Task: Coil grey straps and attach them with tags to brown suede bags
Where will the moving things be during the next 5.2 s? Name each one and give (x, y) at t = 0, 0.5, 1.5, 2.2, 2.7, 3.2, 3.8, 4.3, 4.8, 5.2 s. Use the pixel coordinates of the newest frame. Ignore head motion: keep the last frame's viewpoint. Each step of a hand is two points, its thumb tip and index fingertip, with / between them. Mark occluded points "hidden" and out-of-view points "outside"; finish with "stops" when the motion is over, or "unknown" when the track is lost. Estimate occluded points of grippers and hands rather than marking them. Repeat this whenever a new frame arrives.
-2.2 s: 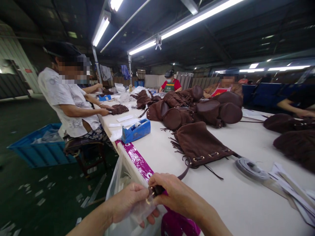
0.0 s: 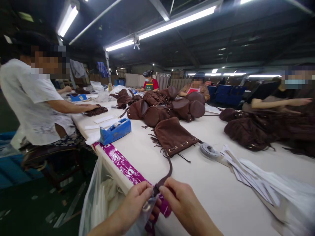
translucent grey strap sleeve: (147, 210) (163, 223) (171, 223) (171, 221) (181, 218) (177, 204) (174, 189) (173, 181) (172, 171) (172, 172)
left hand: (157, 188)/(155, 195) (170, 201)/(166, 198) (171, 201)/(171, 208) (168, 197)/(168, 199) (181, 187)/(176, 183) (180, 183)/(174, 182) (171, 184)/(175, 178) (171, 172)/(174, 175) (169, 161)/(169, 163) (168, 156)/(170, 157)
right hand: (160, 188)/(163, 199) (170, 205)/(175, 218) (178, 206)/(180, 218) (172, 201)/(178, 208) (183, 200)/(188, 207) (179, 186)/(184, 193) (175, 171)/(180, 179) (171, 161)/(173, 165) (168, 148)/(168, 151) (170, 143)/(172, 148)

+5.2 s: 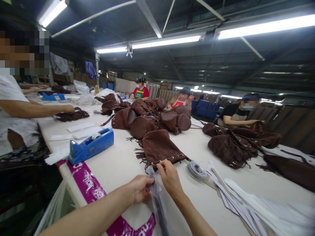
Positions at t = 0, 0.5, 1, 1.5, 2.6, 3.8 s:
translucent grey strap sleeve: (158, 203) (163, 201) (196, 198) outside (195, 179) (182, 192)
left hand: (155, 179)/(157, 182) (153, 166)/(155, 172) (172, 180)/(180, 177) (168, 194)/(176, 197) (193, 191)/(191, 202) (186, 189)/(185, 201)
right hand: (158, 164)/(159, 170) (163, 203)/(165, 207) (201, 200)/(200, 202) outside (196, 181)/(187, 175) (183, 197)/(176, 182)

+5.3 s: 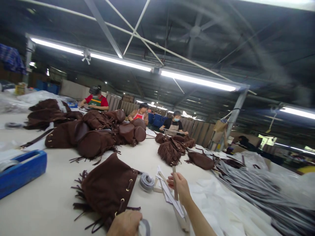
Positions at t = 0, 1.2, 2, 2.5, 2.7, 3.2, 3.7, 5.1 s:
translucent grey strap sleeve: (144, 228) (159, 228) (153, 208) (157, 217) (157, 217) (158, 223) (159, 228) (155, 217)
cardboard strip tag: (175, 184) (159, 223) (170, 234) outside outside outside outside outside
left hand: (130, 225)/(139, 225) (154, 225)/(156, 229) (153, 205)/(154, 212) (155, 218)/(156, 224) (155, 219)/(155, 227) (153, 226)/(151, 229) (153, 233)/(151, 233) (152, 223)/(154, 223)
right hand: (171, 171)/(171, 176) (166, 225)/(156, 214) (162, 232)/outside outside outside (161, 231)/outside outside outside

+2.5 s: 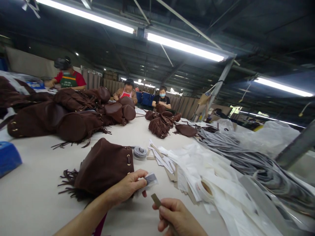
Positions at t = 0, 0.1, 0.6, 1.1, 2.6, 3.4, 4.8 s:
translucent grey strap sleeve: (150, 181) (150, 181) (151, 185) (152, 188) (148, 181) (150, 187) (149, 197)
cardboard strip tag: (158, 205) (156, 200) (160, 207) (160, 209) (152, 195) (148, 180) (149, 199)
left hand: (149, 182)/(149, 186) (149, 183)/(149, 188) (147, 188)/(145, 190) (148, 193)/(146, 193) (146, 186)/(147, 186) (149, 191)/(160, 187) (146, 196)/(146, 197)
right hand: (156, 209)/(155, 209) (156, 205)/(159, 205) (154, 190)/(156, 201) (153, 194)/(158, 195) (155, 204)/(151, 201) (150, 191)/(152, 195) (153, 196)/(148, 200)

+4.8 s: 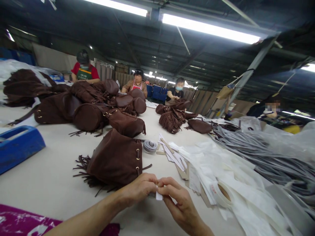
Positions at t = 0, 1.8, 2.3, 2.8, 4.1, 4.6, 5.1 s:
translucent grey strap sleeve: (158, 193) hidden hidden (170, 182) (167, 188) (165, 183) (166, 183)
cardboard strip tag: (159, 195) hidden hidden (172, 184) (164, 189) (164, 185) (165, 185)
right hand: (163, 193)/(158, 197) outside outside (283, 223)/(284, 226) (167, 190)/(173, 196) (175, 188)/(179, 190) (169, 191)/(164, 194)

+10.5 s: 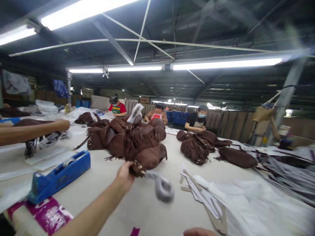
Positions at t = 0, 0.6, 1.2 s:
brown suede fringed bag: (143, 149) (153, 188) (151, 181)
coiled grey strap: (164, 189) outside outside
left hand: (138, 173)/(142, 172) outside (133, 190)/(145, 181)

